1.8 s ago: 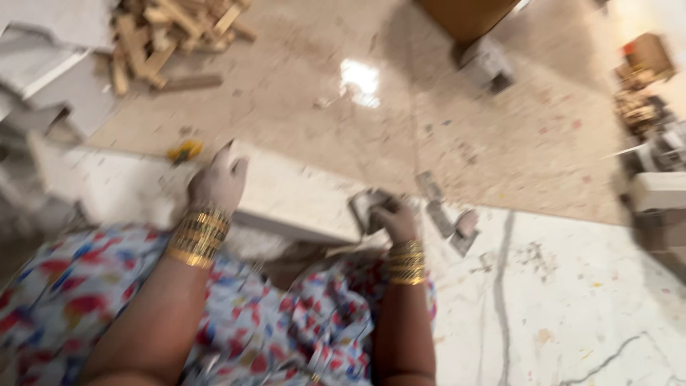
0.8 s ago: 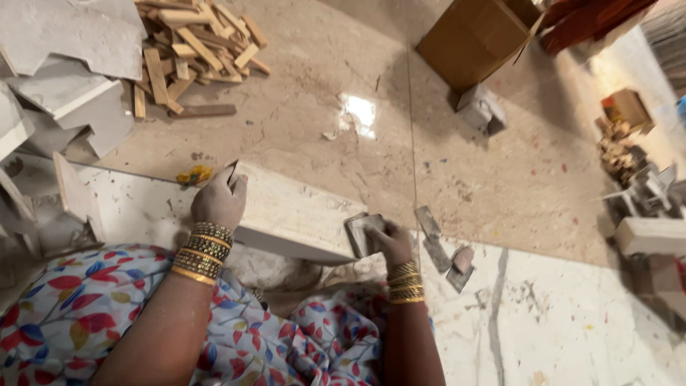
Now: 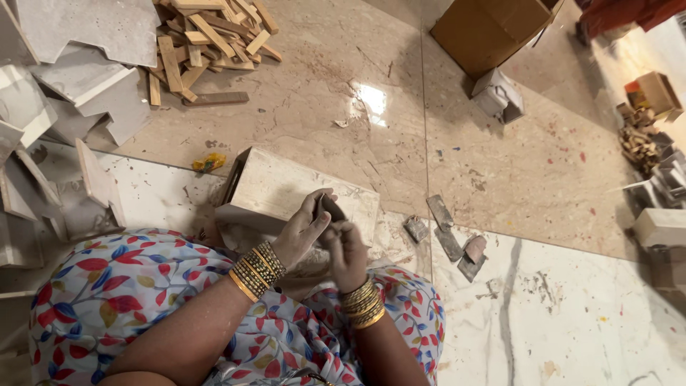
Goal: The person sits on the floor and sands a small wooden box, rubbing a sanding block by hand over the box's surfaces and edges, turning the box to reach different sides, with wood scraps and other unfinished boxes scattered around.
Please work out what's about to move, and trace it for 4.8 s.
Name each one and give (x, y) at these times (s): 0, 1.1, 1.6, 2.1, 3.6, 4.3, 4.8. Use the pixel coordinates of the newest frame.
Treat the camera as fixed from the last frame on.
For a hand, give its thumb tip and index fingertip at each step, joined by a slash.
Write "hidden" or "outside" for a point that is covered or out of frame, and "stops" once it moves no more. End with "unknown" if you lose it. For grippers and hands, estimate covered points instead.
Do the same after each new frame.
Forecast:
gray sandpaper block: (330, 211) (350, 223) (355, 225) (363, 225) (375, 236) (371, 200) (361, 209)
left hand: (328, 215)/(330, 192) (344, 218)/(341, 205) (344, 227)/(341, 222) (347, 229)/(351, 218) (321, 244)/(341, 210) (325, 242)/(336, 202) (323, 238)/(332, 198)
right hand: (332, 232)/(332, 225) (354, 229)/(350, 226) (358, 230)/(352, 223) (358, 232)/(358, 220) (379, 249)/(381, 228) (376, 213)/(376, 199) (369, 219)/(370, 203)

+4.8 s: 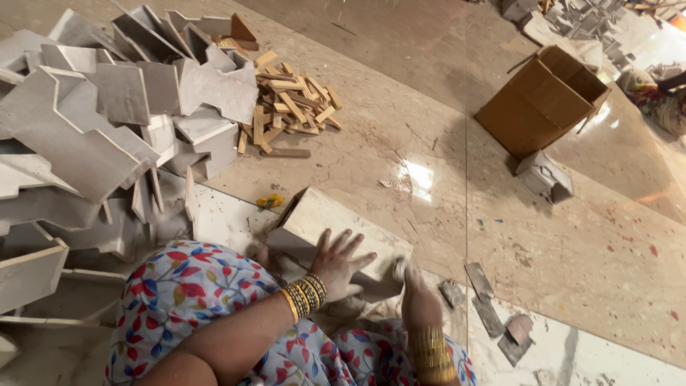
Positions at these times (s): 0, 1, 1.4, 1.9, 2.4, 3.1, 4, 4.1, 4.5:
whitish wooden box: (339, 238) (333, 236) (333, 236) (335, 234) (336, 231) (347, 230) (356, 236) stops
gray sandpaper block: (401, 270) (384, 272) (392, 254) (398, 250) (400, 240) (425, 286) (430, 298) (426, 293) (418, 266)
left hand: (362, 291)/(374, 253) (354, 275)/(363, 250) (356, 276)/(365, 252) (357, 274)/(368, 252) (360, 271)/(369, 250) (321, 214)/(313, 192) (314, 206)/(305, 224) (317, 209)/(306, 229) (332, 216)/(314, 242)
right hand: (408, 281)/(410, 265) (393, 292)/(394, 266) (399, 274)/(400, 253) (404, 271)/(402, 251) (405, 257)/(406, 238) (430, 291)/(432, 293) (440, 291)/(435, 294) (431, 290)/(429, 292) (427, 267)/(428, 263)

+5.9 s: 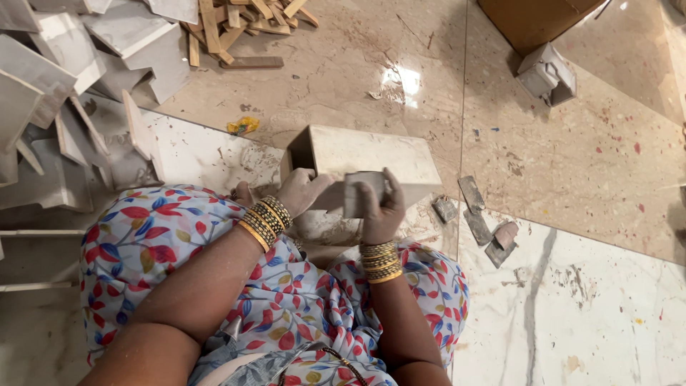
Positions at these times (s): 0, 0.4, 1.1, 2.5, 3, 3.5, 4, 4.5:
gray sandpaper block: (364, 193) (356, 201) (347, 203) (409, 190) (352, 196) (339, 201) (390, 188) (421, 186)
left hand: (331, 176)/(324, 189) (329, 173)/(323, 188) (324, 173)/(323, 185) (320, 163)/(320, 171) (317, 163)/(317, 174) (317, 164)/(315, 174) (316, 156)/(313, 173) (314, 154)/(312, 170)
right hand: (366, 186)/(386, 169) (358, 192)/(376, 177) (360, 192)/(369, 180) (411, 182)/(408, 179) (365, 190)/(362, 187) (351, 193)/(350, 187) (397, 184)/(393, 181) (430, 175)/(429, 170)

